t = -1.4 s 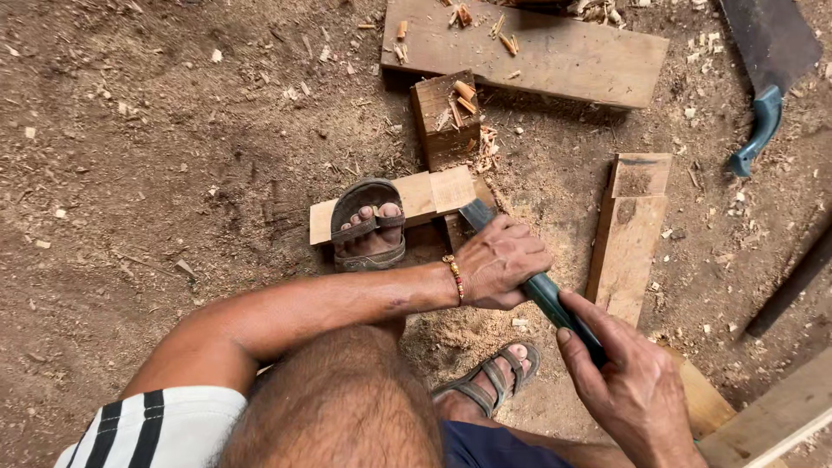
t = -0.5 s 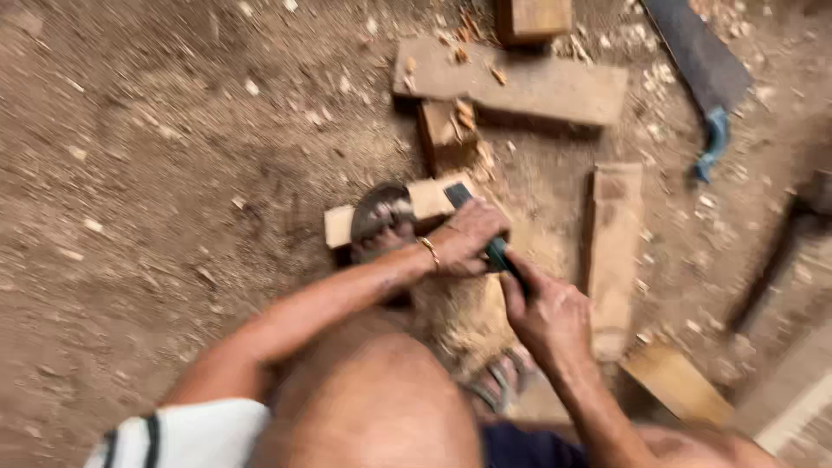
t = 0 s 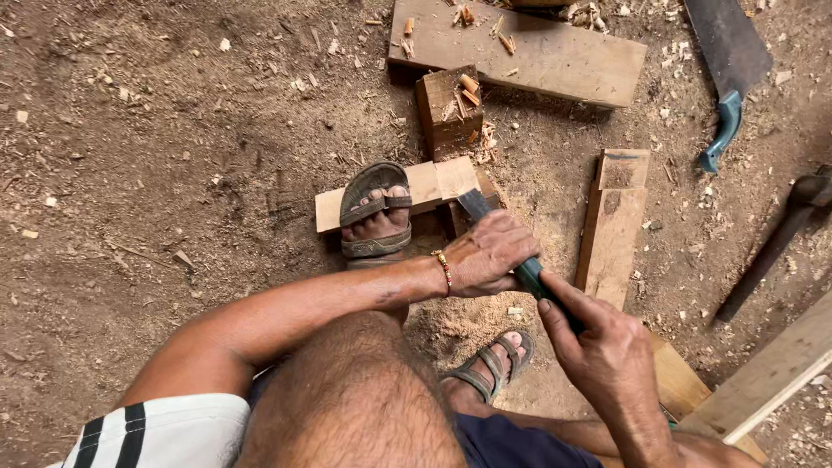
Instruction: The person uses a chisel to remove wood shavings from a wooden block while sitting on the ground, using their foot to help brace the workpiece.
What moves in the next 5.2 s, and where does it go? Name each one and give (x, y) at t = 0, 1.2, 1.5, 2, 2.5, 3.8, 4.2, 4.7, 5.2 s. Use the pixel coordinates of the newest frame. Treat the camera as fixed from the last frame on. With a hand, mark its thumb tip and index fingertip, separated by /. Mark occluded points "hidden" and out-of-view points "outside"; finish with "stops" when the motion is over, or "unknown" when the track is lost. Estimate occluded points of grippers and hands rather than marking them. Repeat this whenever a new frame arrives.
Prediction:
green-handled chisel: (520, 263) (505, 265) (504, 259) (496, 262) (490, 268) (467, 267) (467, 267) (470, 279) (473, 280)
left hand: (531, 289)/(531, 258) (518, 293)/(519, 269) (519, 288)/(519, 259) (502, 284)/(507, 264) (494, 283)/(498, 265) (481, 317)/(479, 297) (484, 307)/(482, 290) (475, 315)/(484, 300) (487, 320)/(488, 302)
right hand: (541, 305)/(548, 274) (522, 313)/(528, 282) (522, 301)/(527, 272) (509, 307)/(514, 276) (503, 318)/(512, 281) (472, 323)/(476, 287) (475, 315)/(481, 283) (479, 341)/(483, 306) (482, 333)/(485, 297)

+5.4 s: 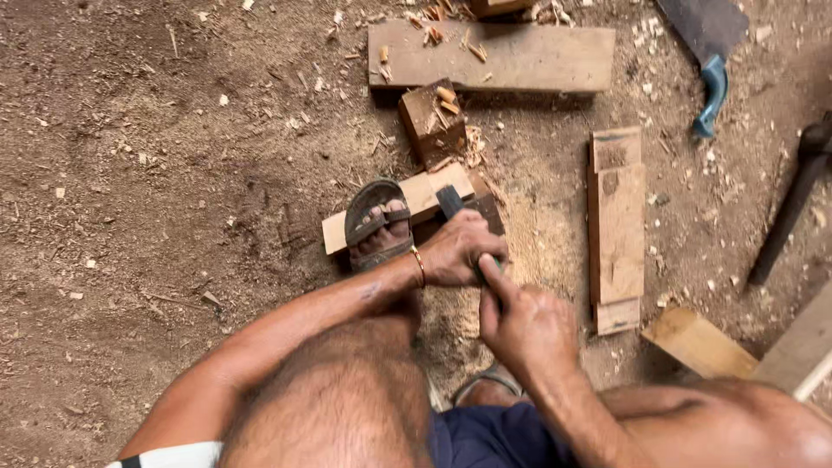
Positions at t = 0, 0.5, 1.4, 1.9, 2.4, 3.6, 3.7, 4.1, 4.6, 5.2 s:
green-handled chisel: (476, 248) (472, 241) (468, 232) (445, 201) (467, 236) (481, 245) (462, 208) (473, 248) (467, 241) (450, 206)
left hand: (490, 277)/(493, 260) (500, 271)/(496, 260) (475, 254)/(482, 240) (460, 255)/(475, 236) (493, 277)/(486, 263) (486, 249)/(495, 236) (475, 272)/(497, 254) (490, 271)/(497, 259) (493, 270)/(490, 262) (494, 270)/(494, 265)
right hand: (488, 290)/(484, 259) (485, 270)/(481, 240) (478, 256)/(476, 223) (454, 258)/(452, 232) (482, 293)/(483, 256) (496, 269)/(493, 240) (473, 253)/(473, 226) (482, 265)/(481, 238) (486, 279)/(488, 246) (472, 261)/(471, 228)

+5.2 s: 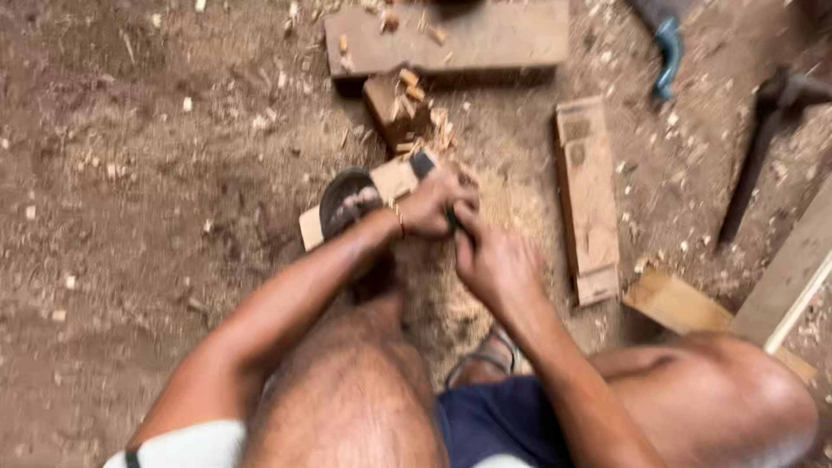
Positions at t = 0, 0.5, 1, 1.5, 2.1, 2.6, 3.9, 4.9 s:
green-handled chisel: (447, 207) (451, 202) (535, 220) (560, 243) (560, 243) (558, 238) (548, 242) (543, 241)
short pale wooden block with notched ends: (369, 199) (369, 199) (440, 207) (431, 196) (421, 192) (400, 136) (369, 179) (374, 174)
left hand: (497, 265)/(496, 260) (484, 238)/(486, 225) (418, 172)/(442, 138) (371, 216)/(398, 168) (364, 215)/(383, 167) (357, 154)/(346, 134) (348, 209)/(369, 153) (353, 201)/(374, 152)
right hand: (472, 258)/(468, 225) (474, 264)/(473, 229) (545, 259)/(551, 233) (569, 259)/(562, 247) (571, 260)/(564, 247) (569, 256)/(565, 243) (560, 256)/(566, 239) (553, 254)/(562, 239)

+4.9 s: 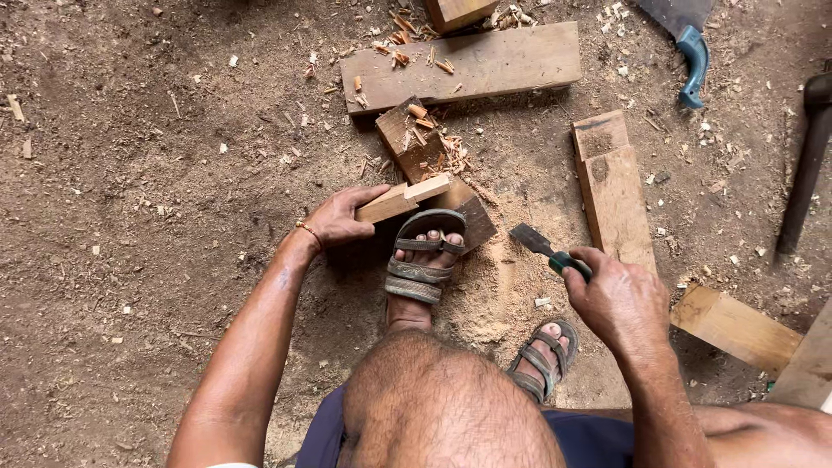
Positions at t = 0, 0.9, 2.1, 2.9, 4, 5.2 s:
green-handled chisel: (558, 259) (562, 255) (498, 264) (496, 264) (503, 262) (484, 236)
short pale wooden block with notched ends: (385, 207) (396, 210) (357, 199) stops
left hand: (370, 233)/(388, 186) (388, 234)/(393, 187) (386, 215)/(409, 179) (511, 297)/(514, 275) (517, 284)/(517, 267) (512, 281)/(506, 265)
right hand: (569, 272)/(578, 256) (569, 266)/(578, 247) (519, 318)/(521, 275) (503, 316)/(502, 270) (508, 296)/(504, 256) (504, 297)/(501, 259)

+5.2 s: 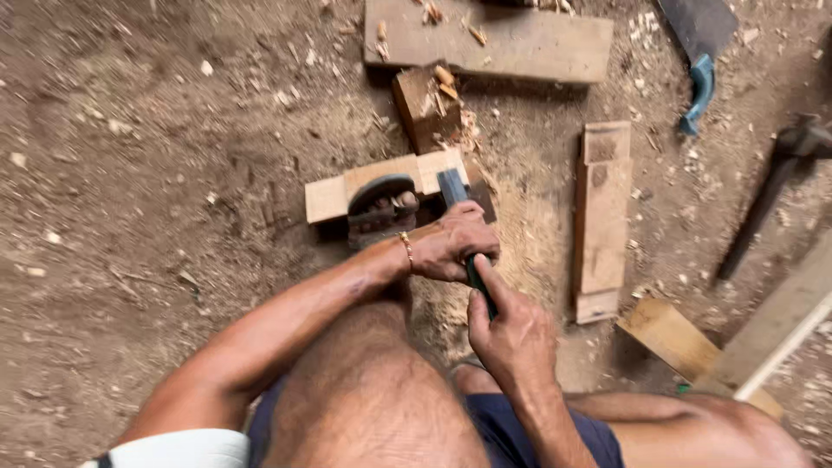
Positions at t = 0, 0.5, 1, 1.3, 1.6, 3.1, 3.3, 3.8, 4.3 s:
green-handled chisel: (469, 244) (465, 249) (474, 254) (462, 246) (458, 239) (461, 256) (462, 254) (457, 266) (456, 252)
left hand: (487, 295)/(484, 277) (486, 298)/(488, 281) (481, 273)/(485, 257) (479, 289)/(481, 267) (475, 245)/(485, 227) (469, 282)/(476, 268) (467, 278)/(475, 261) (475, 295)/(472, 280) (452, 276)/(459, 270)
right hand: (480, 312)/(484, 272) (470, 291)/(476, 252) (472, 286)/(474, 245) (471, 302)/(474, 262) (471, 305)/(474, 264) (466, 304)/(467, 264) (465, 293)/(468, 255) (468, 315)/(471, 276) (457, 307)/(463, 267)

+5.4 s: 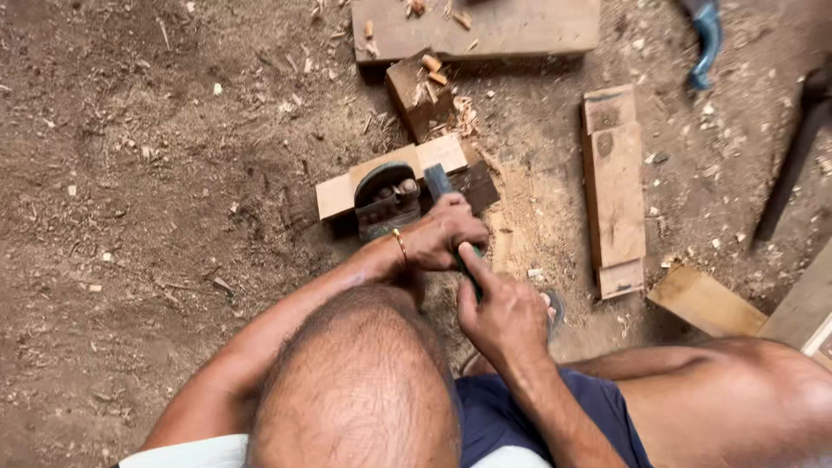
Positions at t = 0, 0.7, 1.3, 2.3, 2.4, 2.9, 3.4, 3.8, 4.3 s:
green-handled chisel: (459, 234) (459, 223) (456, 229) (456, 227) (464, 224) (522, 246) (516, 255) stops
left hand: (476, 276)/(481, 261) (467, 275)/(486, 252) (456, 234)/(476, 217) (449, 249)/(471, 245) (465, 238)/(488, 231) (363, 211)/(377, 158) (352, 191)/(381, 148) (384, 199)/(387, 150) (382, 197)/(387, 151)
right hand: (470, 293)/(470, 255) (469, 291)/(466, 251) (464, 262)/(462, 229) (462, 281)/(465, 240) (465, 262)/(471, 226) (531, 290)/(540, 252) (529, 298)/(536, 266) (527, 294)/(536, 262) (522, 295)/(531, 263)

